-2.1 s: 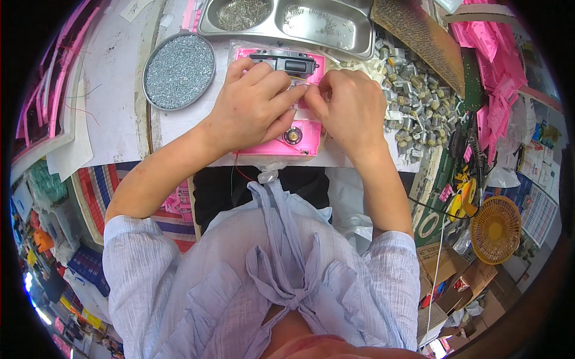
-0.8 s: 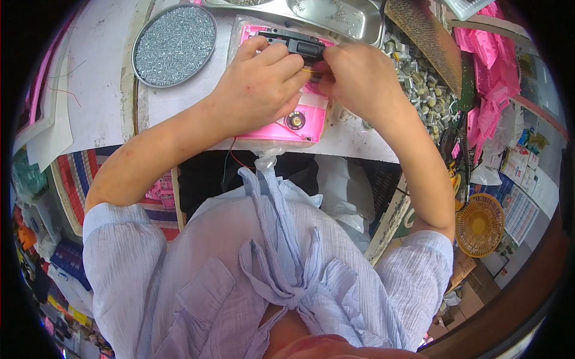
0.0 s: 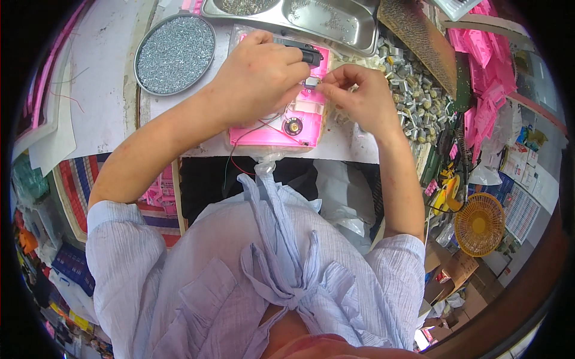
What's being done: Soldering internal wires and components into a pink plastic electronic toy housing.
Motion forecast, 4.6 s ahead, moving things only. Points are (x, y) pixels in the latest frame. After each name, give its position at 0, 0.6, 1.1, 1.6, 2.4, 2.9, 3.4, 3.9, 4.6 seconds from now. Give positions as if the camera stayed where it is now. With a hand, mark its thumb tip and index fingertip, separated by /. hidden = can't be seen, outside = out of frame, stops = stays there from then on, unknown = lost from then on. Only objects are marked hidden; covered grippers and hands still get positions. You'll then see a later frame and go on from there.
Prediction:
pink plastic back cover: hidden hidden (478, 51) (516, 93) (291, 46) (284, 87) (286, 89) (278, 93) (280, 91)
left hand: (295, 87)/(303, 77) (289, 81)/(299, 71) (291, 85)/(302, 78) (303, 123)/(311, 83) (261, 64)/(249, 22) (267, 98)/(248, 43) (266, 97)/(253, 45) (243, 110)/(233, 77) (267, 123)/(284, 102)
right hand: (320, 88)/(327, 85) (315, 84)/(323, 82) (470, 53)/(471, 52) (513, 109)/(511, 113) (331, 100)/(356, 58) (315, 119)/(333, 88) (311, 131)/(328, 98) (302, 133)/(314, 86) (327, 79)/(331, 82)

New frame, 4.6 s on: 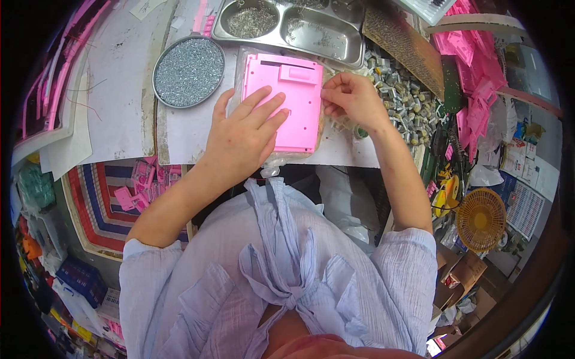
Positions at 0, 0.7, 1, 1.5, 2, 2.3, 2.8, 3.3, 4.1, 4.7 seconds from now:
left hand: (272, 132)/(286, 113) (185, 82)/(182, 80) (174, 76)/(173, 74) (237, 70)/(237, 68) (253, 71)/(242, 72) (232, 75)/(218, 71) (178, 60)/(172, 62) (247, 89)/(226, 98) (291, 128)/(289, 118) (189, 75)/(181, 75)
right hand: (323, 91)/(326, 95) (216, 63)/(213, 60) (205, 59)/(207, 58) (327, 58)/(328, 58) (315, 49)/(317, 41) (221, 39)/(220, 33) (194, 39)/(197, 37) (176, 18)/(183, 16) (320, 106)/(322, 101) (312, 112)/(314, 104)

